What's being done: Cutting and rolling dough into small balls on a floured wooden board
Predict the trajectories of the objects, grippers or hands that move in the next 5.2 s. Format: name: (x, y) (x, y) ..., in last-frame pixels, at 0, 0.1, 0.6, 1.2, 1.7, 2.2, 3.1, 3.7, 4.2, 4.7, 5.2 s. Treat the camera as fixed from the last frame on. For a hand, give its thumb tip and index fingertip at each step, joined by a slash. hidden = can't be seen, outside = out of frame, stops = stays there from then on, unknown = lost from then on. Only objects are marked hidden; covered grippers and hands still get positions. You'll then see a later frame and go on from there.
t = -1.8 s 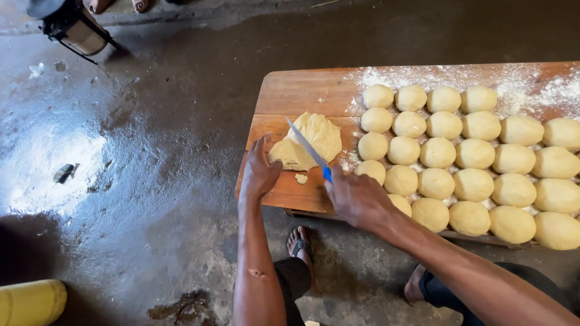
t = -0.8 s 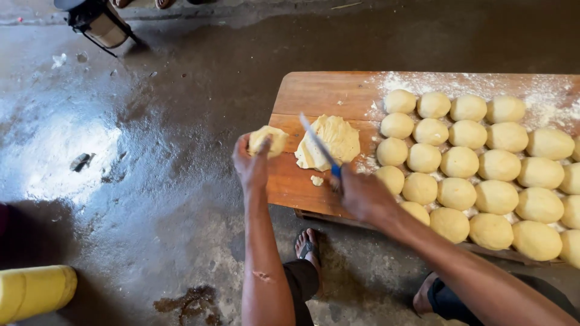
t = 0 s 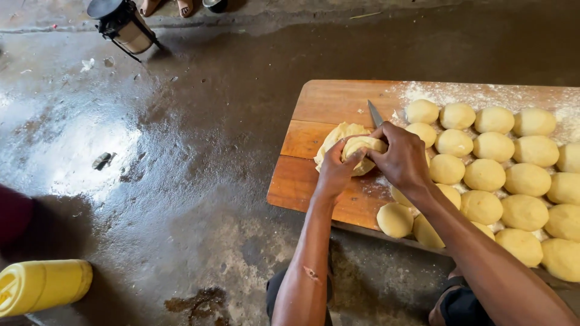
small dough ball: (363, 148) (346, 146) (350, 138) (336, 139) (343, 140) (363, 143) (344, 143) (343, 143) (348, 144) (350, 141) (359, 141)
left hand: (363, 150)/(356, 134) (361, 147)/(342, 137) (349, 143)/(347, 115) (333, 145)/(332, 112) (343, 144)/(341, 125) (365, 150)/(360, 135) (344, 147)/(346, 133) (344, 150)/(346, 134) (348, 147)/(346, 132) (353, 145)/(348, 129) (360, 140)/(356, 127)
right hand: (365, 152)/(370, 139) (357, 153)/(358, 141) (353, 148)/(358, 132) (337, 154)/(344, 127) (351, 151)/(351, 139) (361, 147)/(371, 130) (361, 150)/(360, 142) (359, 151)/(356, 143) (363, 144)/(361, 141) (363, 143)/(364, 139) (369, 145)/(369, 135)

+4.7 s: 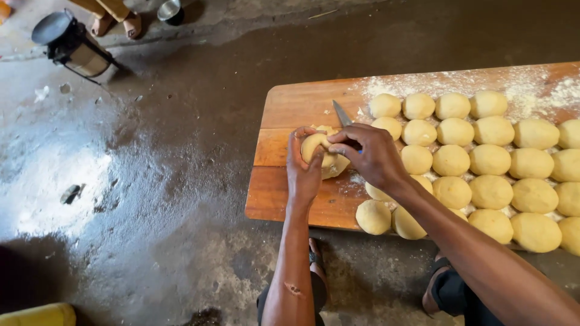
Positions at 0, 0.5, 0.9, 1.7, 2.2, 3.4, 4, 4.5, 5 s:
knife with blue handle: (343, 117) (343, 117) (343, 117) (343, 117) (343, 117) (343, 117) (343, 117) (353, 135) (374, 115)
large lump of dough: (331, 158) (331, 158) (331, 158) (331, 158) (331, 158) (331, 158) (331, 158) (320, 154) (312, 131)
small dough ball: (316, 147) (325, 145) (326, 146) (328, 139) (334, 140) (526, 108) stops
left hand: (322, 149)/(315, 134) (327, 143)/(322, 131) (332, 143)/(324, 129) (325, 143)/(322, 120) (309, 125)/(326, 119) (320, 128)/(334, 125) (281, 139)/(278, 137) (352, 167)/(324, 132) (296, 136)/(293, 125)
right hand: (330, 146)/(331, 142) (338, 146)/(337, 136) (329, 152)/(338, 136) (331, 141)/(335, 128) (335, 152)/(340, 118) (522, 111)/(537, 96) (387, 142)/(384, 131) (362, 154)/(364, 145) (375, 135)/(380, 142)

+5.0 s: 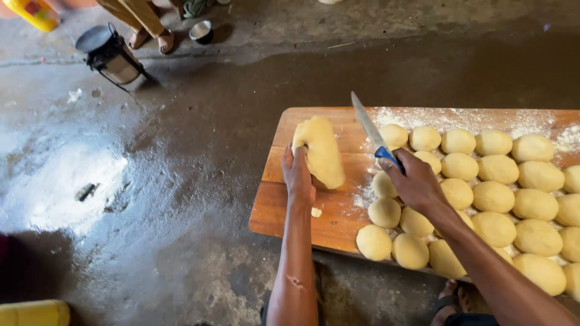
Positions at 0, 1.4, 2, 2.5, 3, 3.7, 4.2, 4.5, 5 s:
knife with blue handle: (377, 140) (342, 158) (334, 207) (330, 185) (305, 179) (305, 187) (305, 220) (344, 178) (347, 161)
large lump of dough: (319, 151) (327, 159) (316, 170) (324, 173) (306, 175) (314, 178) (288, 186) stops
small dough ball: hidden hidden (309, 172) (307, 194) (302, 191) (293, 193) (268, 174) (296, 165) (324, 174)
left hand: (305, 155)/(303, 144) (336, 168)/(317, 152) (308, 166)/(300, 158) (296, 205)/(296, 190) (306, 192)/(299, 185) (295, 200)/(287, 186) (266, 180)/(258, 171) (298, 175)/(293, 161) (322, 164)/(318, 149)
right hand: (381, 160)/(386, 168) (352, 185)/(359, 180) (337, 193)/(344, 183) (343, 215)/(350, 208) (322, 212)/(328, 195) (321, 221)/(325, 201) (325, 251)/(332, 239) (352, 171)/(358, 155) (324, 185)/(325, 169)

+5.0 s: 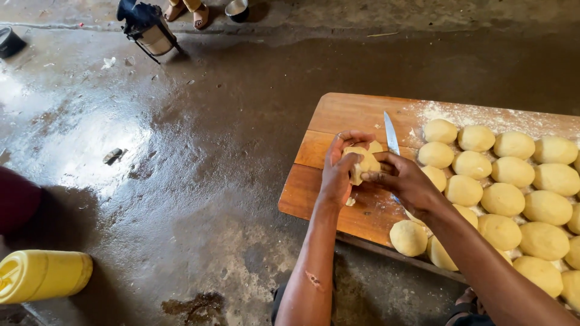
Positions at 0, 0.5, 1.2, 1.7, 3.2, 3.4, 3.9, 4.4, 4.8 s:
small dough ball: (360, 163) (354, 153) (384, 160) (368, 156) (376, 153) stops
left hand: (360, 153)/(357, 137) (357, 153)/(369, 134) (398, 163)/(385, 144) (369, 161)/(377, 139) (374, 156)/(376, 138) (382, 154)/(371, 134) (383, 155)/(369, 141) (390, 155)/(378, 141) (375, 154)/(376, 135)
right hand: (360, 174)/(361, 158) (374, 170)/(366, 150) (385, 168)/(393, 150) (369, 173)/(372, 152) (377, 161)/(386, 146) (382, 158)/(386, 138) (385, 155)/(392, 141) (382, 157)/(391, 143) (385, 164)/(387, 149)

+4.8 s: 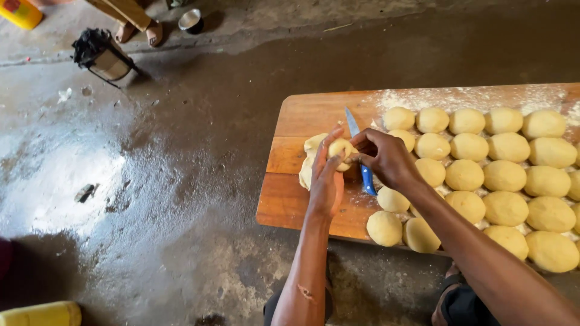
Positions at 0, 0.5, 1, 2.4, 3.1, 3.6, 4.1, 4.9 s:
knife with blue handle: (361, 150) (361, 150) (361, 150) (361, 150) (361, 150) (361, 150) (361, 150) (320, 165)
small dough ball: (342, 151) (342, 147) (344, 148) (337, 147) outside (570, 129) stops
left hand: (340, 152)/(338, 133) (343, 151)/(339, 130) (343, 147)/(347, 130) (315, 136)/(327, 129) (347, 134)/(352, 119) (334, 133)/(341, 120) (283, 145)/(280, 139) (310, 170)/(305, 162)
right hand: (353, 158)/(353, 143) (351, 160)/(351, 143) (350, 154)/(354, 141) (334, 160)/(345, 125) (563, 109)/outside (576, 134)/outside (389, 158)/(381, 140) (342, 190)/(343, 179)

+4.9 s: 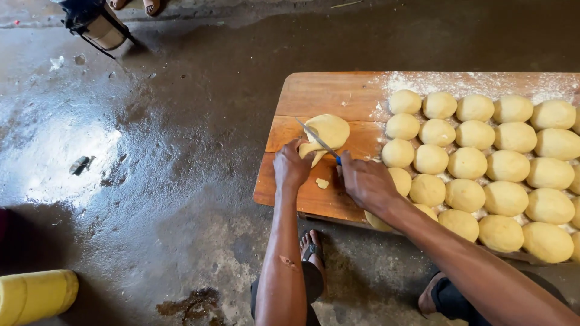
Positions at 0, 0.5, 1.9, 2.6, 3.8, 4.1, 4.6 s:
knife with blue handle: (326, 148) (326, 163) (342, 177) stops
small piece of dough: (310, 151) (291, 142) (336, 140) (344, 135) (360, 133) (338, 131) (339, 132)
left hand: (313, 153)/(308, 145) (293, 146)/(287, 136) (334, 151)/(347, 114) (340, 144)/(345, 111) (362, 139)/(350, 122) (338, 136)/(337, 110) (340, 134)/(336, 117)
right hand: (346, 175)/(347, 164) (339, 191)/(344, 182) (344, 151)/(341, 139) (354, 148)/(360, 137) (367, 141)/(368, 119) (349, 139)/(356, 122) (351, 141)/(351, 132)

